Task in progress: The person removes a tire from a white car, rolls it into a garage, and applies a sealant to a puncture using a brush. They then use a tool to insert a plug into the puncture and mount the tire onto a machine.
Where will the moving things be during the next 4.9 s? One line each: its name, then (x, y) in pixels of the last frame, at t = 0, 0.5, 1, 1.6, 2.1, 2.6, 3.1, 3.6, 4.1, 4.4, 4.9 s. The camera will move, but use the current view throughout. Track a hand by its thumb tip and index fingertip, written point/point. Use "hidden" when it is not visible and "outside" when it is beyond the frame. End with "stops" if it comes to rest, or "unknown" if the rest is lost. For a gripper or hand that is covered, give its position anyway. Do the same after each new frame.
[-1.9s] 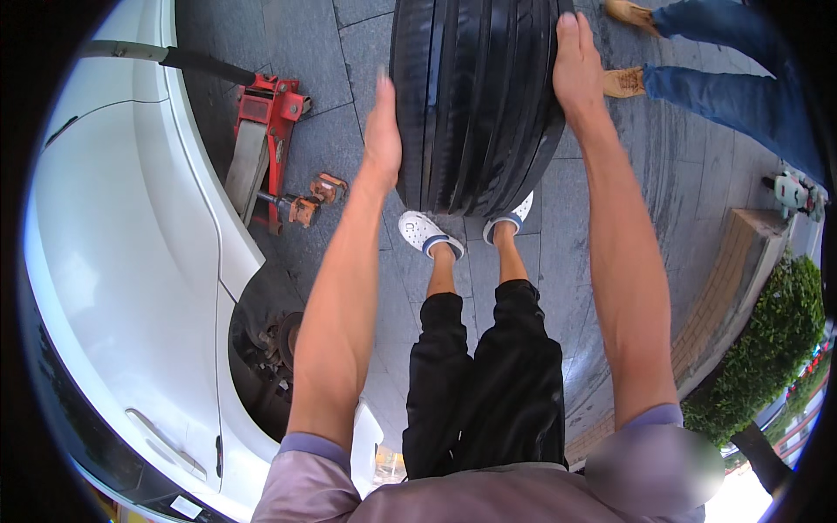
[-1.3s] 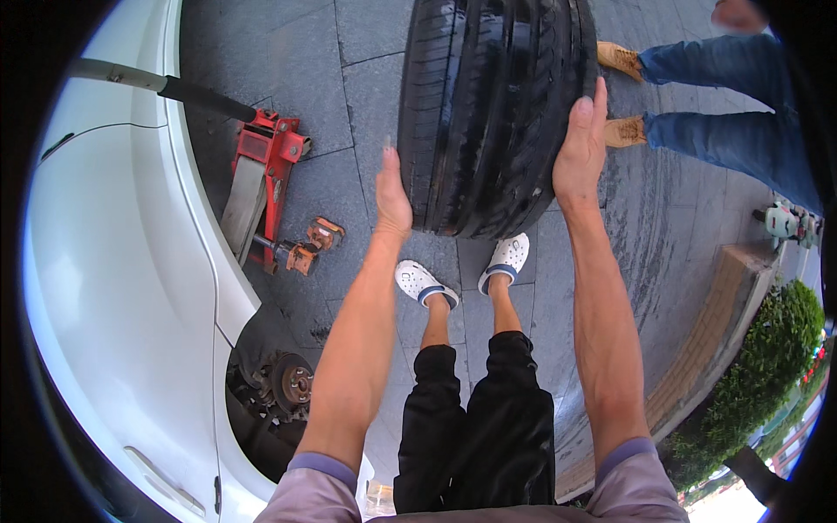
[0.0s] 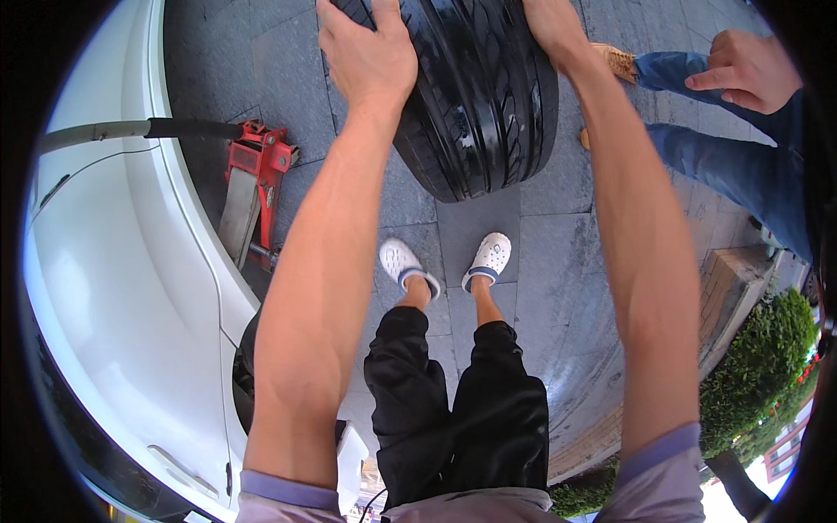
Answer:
black tire on alloy wheel: (468, 78) (423, 5) outside outside outside outside outside hidden hidden hidden hidden
left hand: outside/(319, 3) outside outside outside outside outside unknown
right hand: outside (543, 26)/(527, 26) (547, 3)/(526, 26) outside outside outside outside unknown

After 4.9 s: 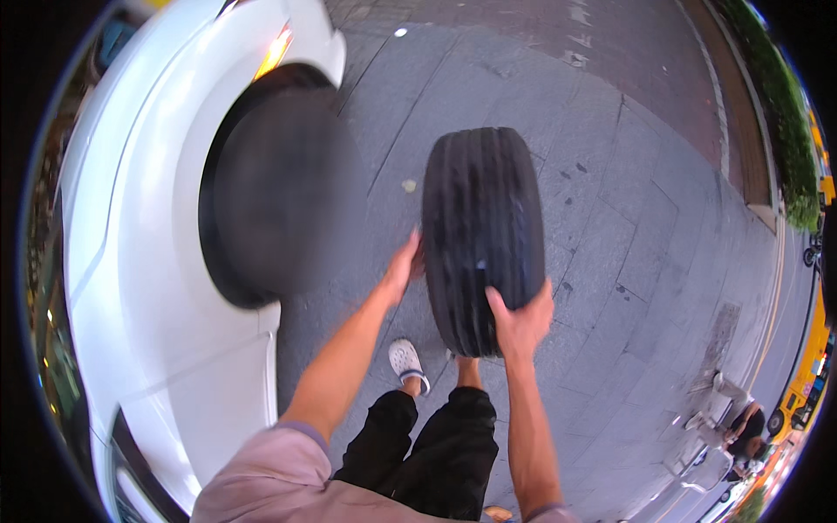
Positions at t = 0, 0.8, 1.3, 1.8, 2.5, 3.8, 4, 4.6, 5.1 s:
black tire on alloy wheel: (483, 238) outside outside outside outside outside outside hidden hidden
left hand: (414, 232)/(430, 237) (422, 33)/(436, 55) outside outside outside outside outside outside unknown
right hand: (490, 293)/(548, 277) outside outside outside outside outside unknown

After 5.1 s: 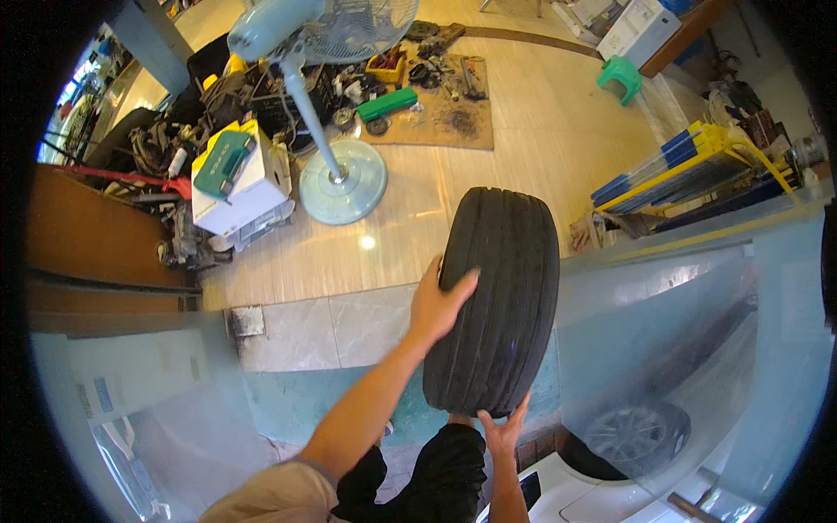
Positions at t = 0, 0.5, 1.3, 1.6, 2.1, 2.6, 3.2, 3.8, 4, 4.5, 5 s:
black tire on alloy wheel: (493, 301) (502, 160) (525, 49) (520, 27) (489, 1) outside outside outside outside outside outside
left hand: (466, 274)/(434, 254) (442, 212)/(433, 214) (496, 62)/(500, 82) (496, 31)/(497, 46) (472, 8)/(474, 22) outside outside outside outside outside outside
right hand: (475, 407)/(530, 384) (527, 132)/(569, 140) (547, 62)/(569, 54) (531, 15)/(554, 22) outside outside outside outside outside outside outside

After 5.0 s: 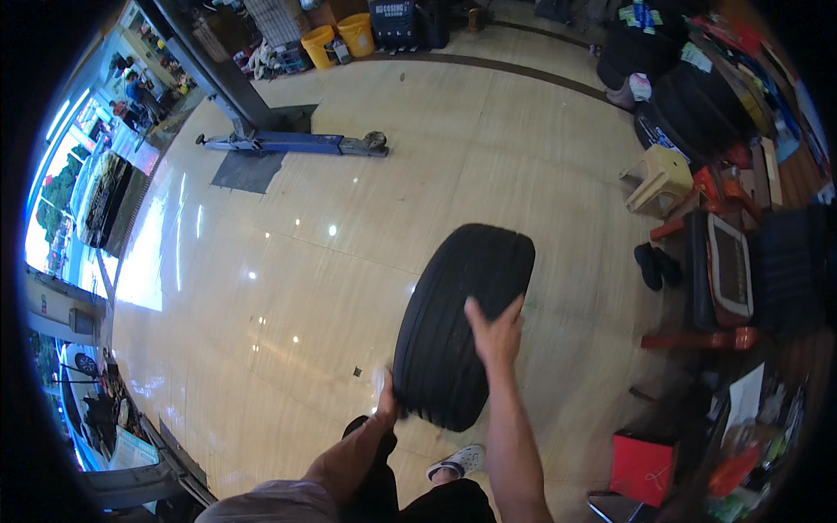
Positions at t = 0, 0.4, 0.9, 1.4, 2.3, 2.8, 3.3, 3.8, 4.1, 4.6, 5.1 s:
black tire on alloy wheel: (462, 324) (496, 195) (492, 107) (498, 47) (456, 62) (472, 88) (468, 84) (461, 79) stops
left hand: (384, 366)/(405, 369) (434, 213)/(454, 231) (447, 131)/(459, 145) (467, 73)/(479, 87) (431, 100)/(444, 104) (452, 122)/(463, 122) (454, 117)/(462, 117) (484, 88)/(492, 95) (481, 80)/(487, 87) (468, 79)/(476, 85) (458, 78)/(466, 83)
right hand: (464, 306)/(519, 298) (500, 269)/(543, 249) (495, 91)/(527, 90) (504, 29)/(529, 36) (496, 49)/(507, 52) (517, 71)/(517, 85) (515, 76)/(517, 91) (459, 77)/(466, 82) (449, 81)/(458, 86) (450, 81)/(460, 82) (454, 79)/(463, 80)

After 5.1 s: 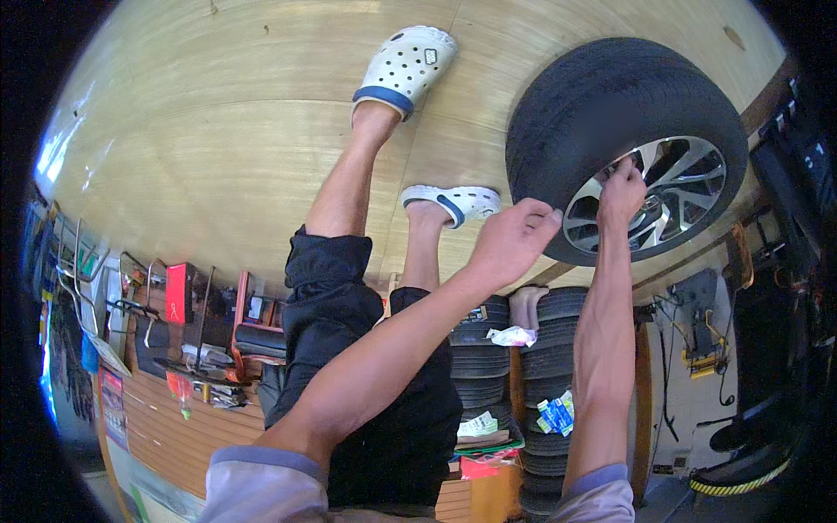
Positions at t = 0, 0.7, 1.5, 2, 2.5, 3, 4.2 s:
left hand: (561, 219)/(549, 215) (569, 202)/(551, 193) (184, 362)/(185, 355) (339, 404)/(323, 381) (502, 501)/(500, 490) (561, 502)/(551, 496) (526, 392)/(524, 387)
right hand: (627, 158)/(616, 169) (562, 198)/(580, 185) (536, 390)/(533, 380) (540, 395)/(537, 385) (550, 396)/(546, 386) (563, 387)/(555, 378) (653, 380)/(644, 374)

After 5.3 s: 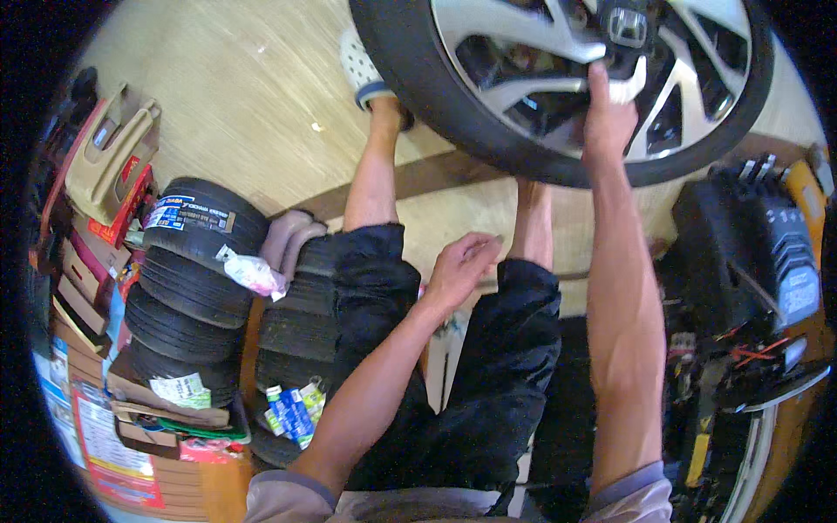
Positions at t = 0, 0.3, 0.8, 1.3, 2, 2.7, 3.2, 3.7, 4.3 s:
black tire on alloy wheel: (575, 52) (573, 22) (451, 272) hidden hidden hidden hidden hidden (777, 271)
left hand: (484, 241)/(485, 242) (468, 223)/(470, 228) (406, 243)/(455, 214) (336, 464)/(401, 176) unknown
right hand: (581, 63)/(592, 72) (584, 67)/(585, 76) (626, 165)/(597, 168) unknown

